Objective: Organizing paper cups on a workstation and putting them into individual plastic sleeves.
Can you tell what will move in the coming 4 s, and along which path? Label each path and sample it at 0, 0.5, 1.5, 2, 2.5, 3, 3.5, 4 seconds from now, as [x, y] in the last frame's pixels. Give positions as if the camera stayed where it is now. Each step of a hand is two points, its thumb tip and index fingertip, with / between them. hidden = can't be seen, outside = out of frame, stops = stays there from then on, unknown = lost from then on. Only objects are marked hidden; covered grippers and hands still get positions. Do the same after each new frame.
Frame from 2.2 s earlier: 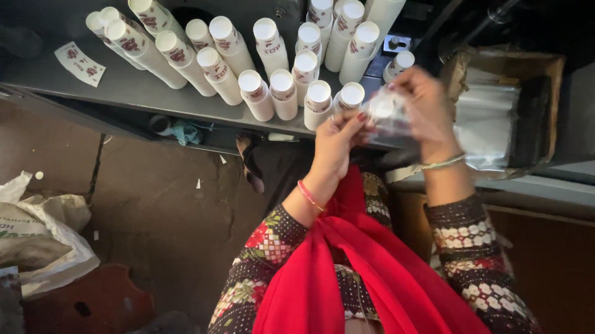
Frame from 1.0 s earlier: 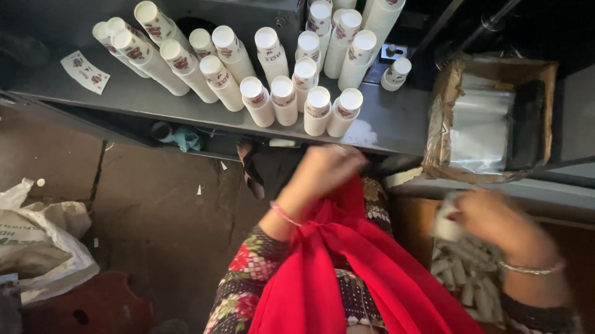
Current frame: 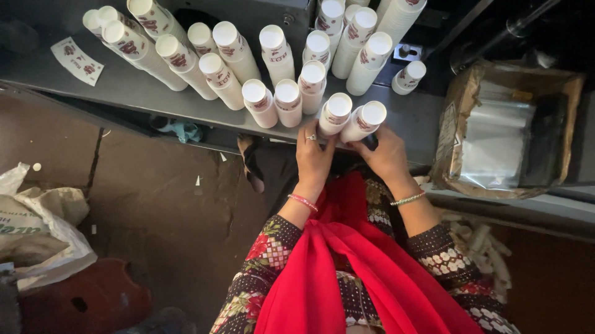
stack of white paper cups: [369, 64] [369, 64] [402, 118] [396, 132] [397, 132] [407, 136] stops
short stack of paper cups: [409, 77] [409, 77] [409, 77] [409, 77] [409, 77] [414, 73] [427, 82] [427, 82]
clear plastic sleeve: hidden hidden hidden hidden hidden hidden [481, 123] [525, 105]
left hand: [334, 134]/[317, 119] [318, 153]/[316, 142] [338, 167]/[341, 160] [380, 151]/[375, 155] [388, 148]/[382, 159] [380, 171]/[367, 180] [362, 174]/[357, 183] [402, 170]/[398, 167]
right hand: [350, 144]/[364, 125] [470, 104]/[467, 98] [407, 115]/[420, 96] [402, 138]/[413, 123] [403, 139]/[413, 129] [414, 70]/[427, 63] [484, 104]/[486, 101] [533, 103]/[530, 100]

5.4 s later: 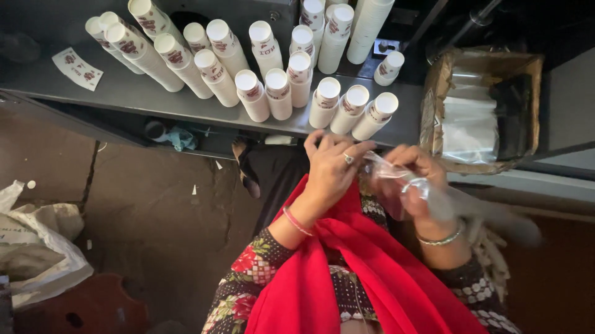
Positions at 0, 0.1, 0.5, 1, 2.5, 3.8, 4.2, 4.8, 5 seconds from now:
stack of white paper cups: [376, 116] [376, 116] [376, 116] [367, 131] hidden hidden hidden hidden hidden
clear plastic sleeve: [437, 197] [442, 207] [391, 190] [363, 127] hidden hidden hidden hidden hidden
clear plastic sleeve: hidden hidden hidden hidden [456, 117] [371, 160] [383, 230] [439, 212] [429, 212]
left hand: [365, 158]/[374, 148] [365, 162]/[367, 164] [393, 205]/[395, 205] [343, 145]/[345, 142] [354, 158]/[352, 159] [359, 180]/[375, 159] [365, 223]/[385, 217] [347, 176]/[353, 181] [359, 181]/[350, 196]
right hand: [392, 171]/[389, 168] [393, 166]/[388, 171] [377, 154]/[379, 156] [376, 127]/[376, 118] [463, 87]/[461, 88] [370, 184]/[367, 176] [376, 156]/[369, 148] [385, 170]/[378, 176] [366, 192]/[368, 184]

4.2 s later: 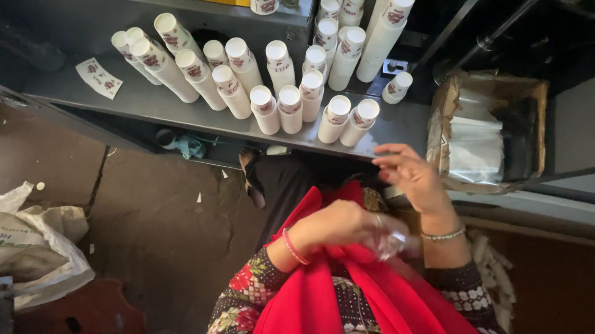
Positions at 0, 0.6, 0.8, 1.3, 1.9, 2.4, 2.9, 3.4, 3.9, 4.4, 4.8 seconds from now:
stack of white paper cups: [360, 122] [360, 122] [360, 122] [360, 122] [358, 127] [370, 190] [391, 209] hidden hidden hidden hidden
clear plastic sleeve: [392, 241] [450, 224] [440, 225] [407, 154] [379, 126] [369, 193] [388, 205] hidden hidden hidden hidden
long stack of paper cups: hidden hidden hidden hidden hidden hidden outside outside outside outside [361, 128]
left hand: [375, 233]/[395, 228] [359, 185]/[365, 190] [370, 191]/[360, 206] [364, 156]/[368, 154] [342, 135]/[343, 135] [356, 131]/[357, 126] [415, 179]/[411, 168] [364, 82]/[365, 73] [366, 89]/[359, 95] [363, 70]/[356, 72] [253, 55]/[330, 24]
right hand: [387, 167]/[381, 159] [396, 182]/[389, 187] [377, 202]/[379, 195] [389, 125]/[391, 126] [365, 111]/[367, 109] [363, 140]/[364, 141] [414, 191]/[426, 178] outside unknown

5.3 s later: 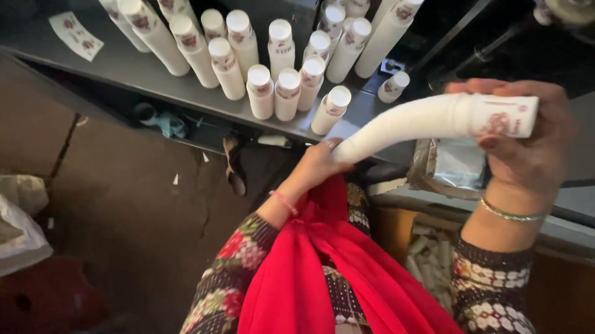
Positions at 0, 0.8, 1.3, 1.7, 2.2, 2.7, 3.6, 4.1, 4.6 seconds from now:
short stack of paper cups: [393, 87] [393, 87] [393, 87] [393, 87] [393, 87] [393, 87] [424, 61] hidden hidden
long stack of paper cups: [432, 116] [413, 115] [420, 112] [456, 110] [373, 132] [382, 129] [455, 58] hidden hidden
tall stack of paper cups: [388, 37] [388, 37] [388, 37] [388, 37] [388, 37] [388, 37] [388, 37] [406, 28] [393, 113]
left hand: [351, 169]/[345, 146] [342, 144]/[339, 146] [357, 138]/[355, 150] [361, 141]/[352, 148] [339, 151]/[335, 154] [361, 143]/[353, 157] [369, 151]/[363, 151] [358, 163]/[354, 161] [350, 148]/[345, 152]
right hand: [478, 134]/[496, 92] [365, 135]/[377, 106] [369, 135]/[383, 104] [386, 125]/[407, 97] [345, 152]/[356, 139] [365, 136]/[380, 112] [414, 67]/[449, 49] [389, 40]/[426, 5] [369, 131]/[385, 109]

